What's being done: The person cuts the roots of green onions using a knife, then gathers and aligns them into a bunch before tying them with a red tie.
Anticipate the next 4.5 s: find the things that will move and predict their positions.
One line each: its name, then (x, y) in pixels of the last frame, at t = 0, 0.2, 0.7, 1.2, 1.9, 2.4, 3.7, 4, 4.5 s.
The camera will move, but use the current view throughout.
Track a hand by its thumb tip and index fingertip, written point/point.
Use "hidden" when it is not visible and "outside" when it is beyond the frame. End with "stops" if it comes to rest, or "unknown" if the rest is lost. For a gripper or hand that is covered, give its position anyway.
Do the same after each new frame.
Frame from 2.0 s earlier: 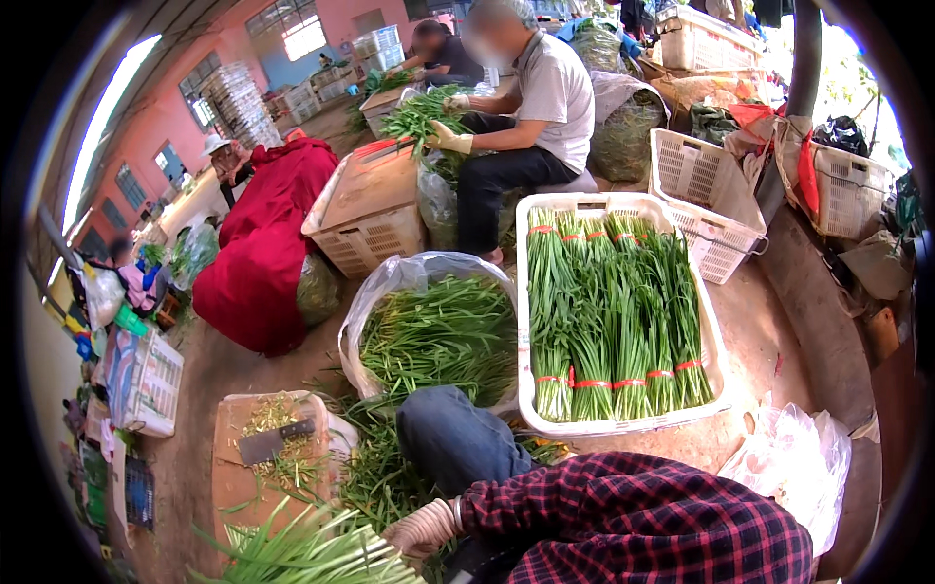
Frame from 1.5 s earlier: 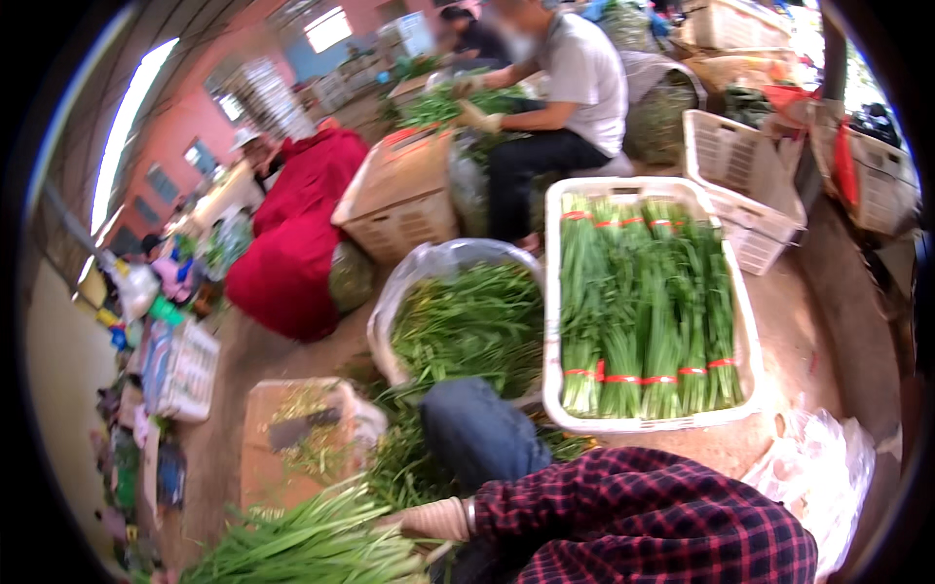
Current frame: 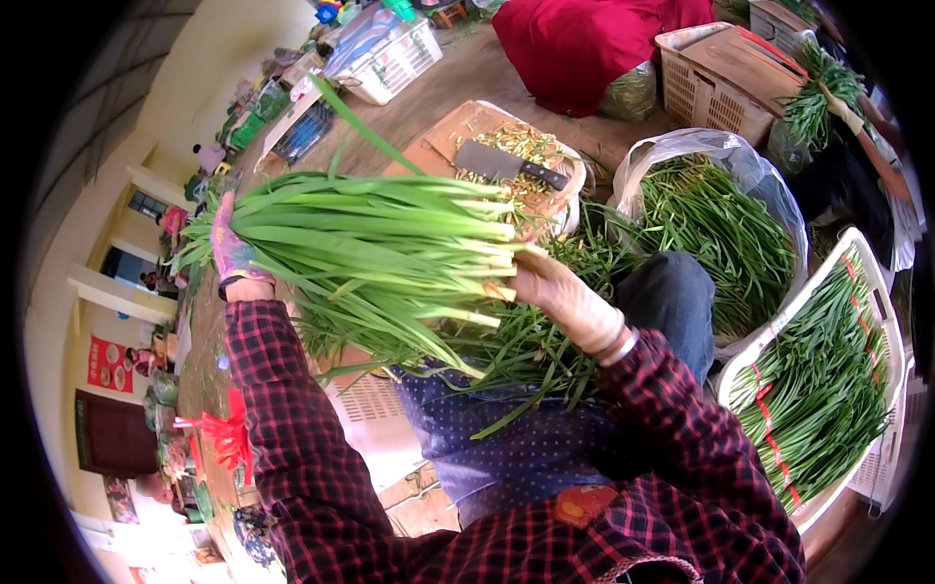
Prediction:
large bunch of green onions: (358, 251) (366, 239) (343, 249) (357, 236) (349, 245) (334, 248) (375, 250) (364, 230) (355, 200)
left hand: (228, 197)/(254, 189) (231, 188)/(254, 179) (220, 167)/(234, 162) (223, 179)/(241, 171) (216, 182)/(234, 174) (189, 181)/(208, 176) (269, 90)/(284, 90) (254, 101)/(264, 100) (230, 99)/(245, 102)
right hand: (519, 271)/(498, 263) (500, 224)/(479, 215) (568, 281)/(565, 290) (500, 282)/(489, 286) (481, 251)/(462, 249) (600, 277)/(598, 244) (480, 322)/(474, 305) (511, 184)/(487, 191) (524, 287)/(519, 298)

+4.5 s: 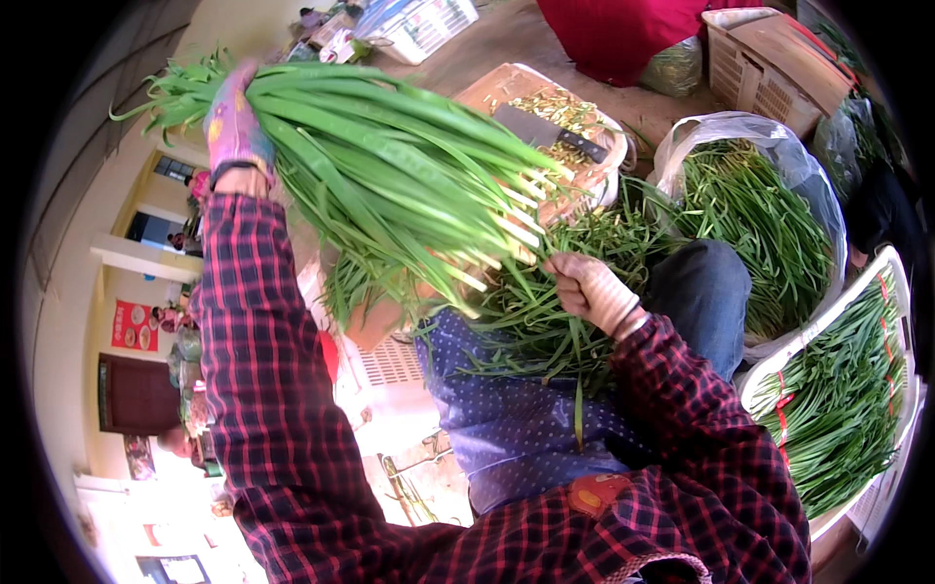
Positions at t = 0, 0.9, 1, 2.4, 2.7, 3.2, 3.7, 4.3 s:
large bunch of green onions: (383, 164) (382, 130) (382, 121) (370, 152) (360, 134) (363, 135) (369, 130) (348, 124)
left hand: (246, 66)/(263, 67) (227, 42)/(248, 39) (223, 41)/(245, 37) (213, 87)/(239, 79) (200, 67)/(224, 57) (191, 65)/(212, 61) (199, 60)/(221, 56) (157, 82)/(181, 67)
right hand: (558, 262)/(552, 273) (555, 323)/(558, 317) (559, 334)/(568, 326) (611, 350)/(603, 375) (562, 348)/(569, 300) (527, 336)/(532, 316) (492, 280)/(485, 292) (454, 285)/(442, 279)

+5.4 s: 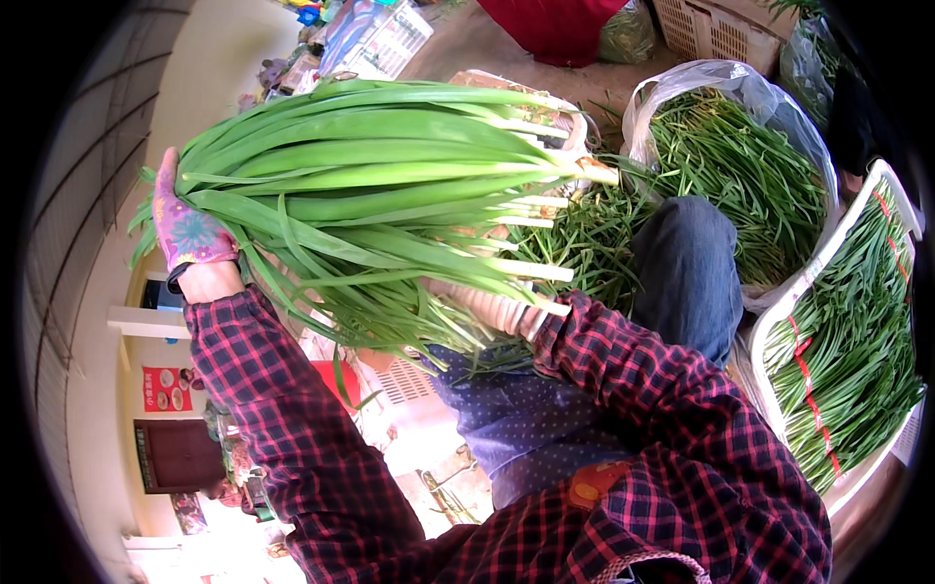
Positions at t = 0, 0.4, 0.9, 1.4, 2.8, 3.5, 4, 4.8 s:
large bunch of green onions: (358, 193) (347, 189) (346, 189) (331, 190) (328, 203) (393, 271) (442, 408) (468, 409)
left hand: (168, 157)/(194, 140) (161, 161)/(178, 143) (167, 151)/(186, 138) (152, 176)/(170, 162) (151, 197)/(160, 178) (277, 346)/(211, 316) (340, 470)/(346, 445) (366, 470)/(373, 449)
right hand: (444, 279)/(430, 262) (513, 305)/(512, 298) (422, 288)/(415, 275) (486, 341)/(481, 314) (490, 278)/(498, 240) (515, 262)/(501, 257) (550, 321)/(556, 314) (477, 340)/(480, 311)

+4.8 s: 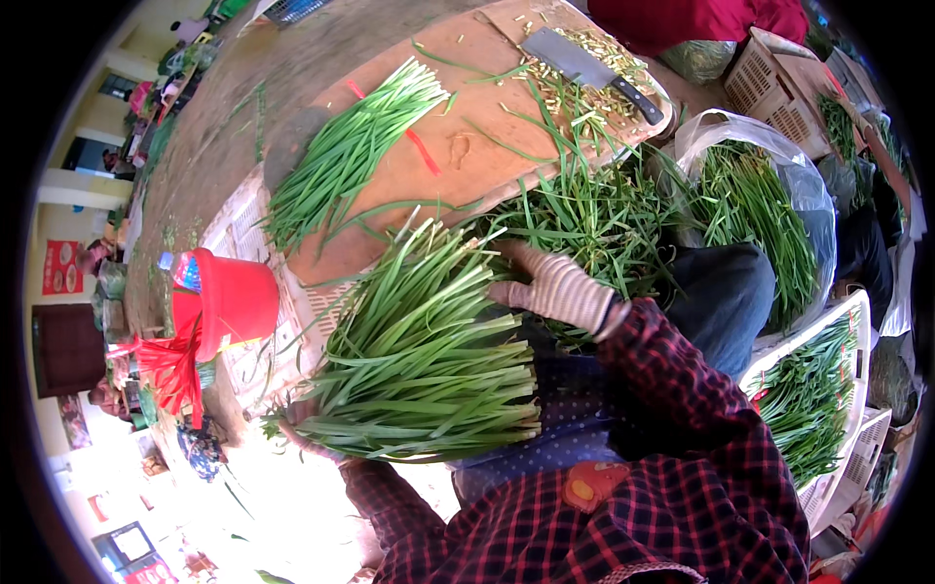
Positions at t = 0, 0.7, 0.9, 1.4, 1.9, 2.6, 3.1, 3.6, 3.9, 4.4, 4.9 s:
large bunch of green onions: (416, 362) (415, 375) (417, 374) (420, 376) (424, 374) (429, 378) (425, 371) (418, 382) (411, 381) (408, 373) (413, 379)
left hand: (283, 428)/(289, 396) (278, 424)/(295, 409) (276, 417)/(291, 411) (273, 410)/(294, 417) (274, 415)/(297, 418) (283, 420)/(293, 401) (278, 405)/(299, 409) (271, 405)/(287, 385) (261, 393)/(283, 392) (274, 395)/(285, 386) (263, 393)/(289, 385)
right hand: (495, 296)/(497, 257) (515, 325)/(524, 319) (585, 265)/(588, 258) (463, 275)/(466, 274) (518, 292)/(515, 288) (487, 264)/(488, 267) (447, 248)/(460, 214) (474, 272)/(470, 264) (430, 273)/(413, 252) (599, 215)/(600, 200) (476, 279)/(471, 270)

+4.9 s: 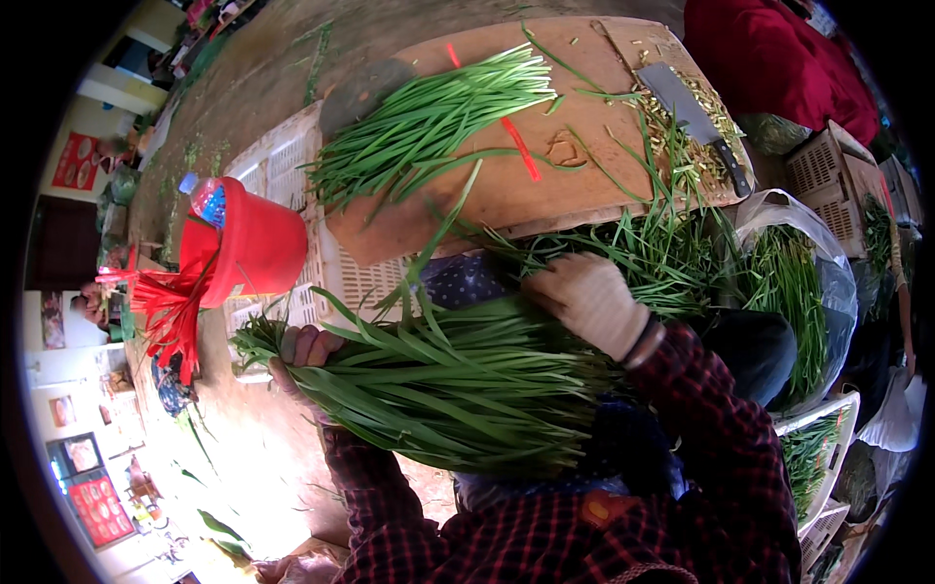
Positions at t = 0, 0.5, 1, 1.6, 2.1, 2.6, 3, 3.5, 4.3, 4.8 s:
large bunch of green onions: (443, 384) (438, 370) (500, 353) (462, 72) (514, 62) (527, 66) (519, 61) (518, 72) (514, 76) (526, 77)
left hand: (270, 366)/(302, 365) (242, 346)/(269, 342) (110, 70)/(158, 164) unknown
right hand: (540, 299)/(537, 288) (640, 263)/(640, 232) (568, 282)/(523, 287) (629, 328)/(619, 324) (708, 241)/(659, 208) (691, 336)/(698, 311) (740, 313)/(725, 283) (712, 345)/(695, 319) (703, 276)/(684, 250) (739, 260)/(700, 257)

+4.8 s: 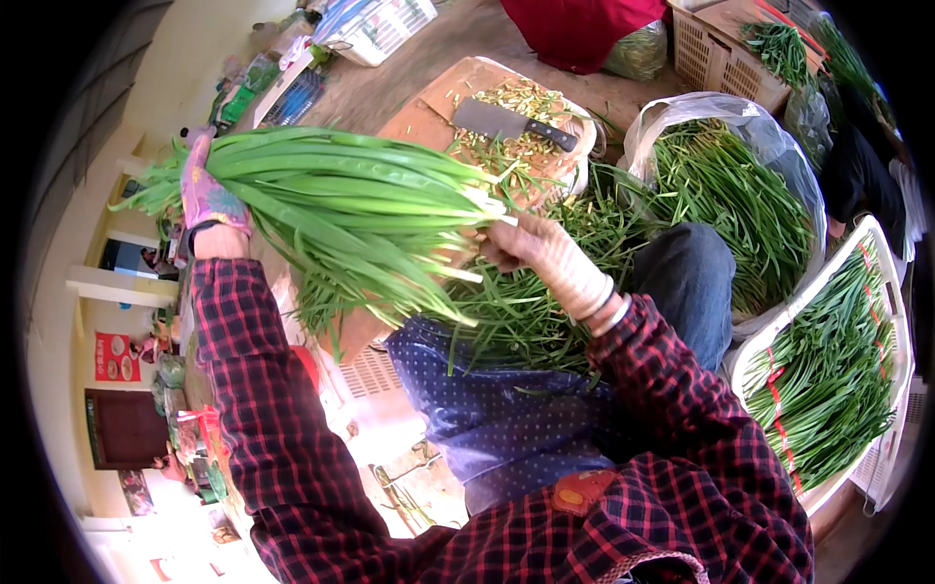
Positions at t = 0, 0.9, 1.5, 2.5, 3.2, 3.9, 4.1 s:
large bunch of green onions: (343, 207) (365, 213) (387, 201) (352, 197) (342, 198) (327, 234) (318, 244)
left hand: (203, 140)/(220, 131) (242, 118)/(258, 116) (259, 114)/(280, 109) (209, 147)/(233, 138) (182, 162)/(205, 151) (173, 209)/(200, 191) (165, 227)/(191, 207)
right hand: (501, 221)/(486, 240) (516, 267)/(526, 258) (565, 250)/(557, 254) (516, 235)/(510, 238) (519, 194)/(502, 193) (458, 252)/(445, 227) (460, 246)/(438, 229)

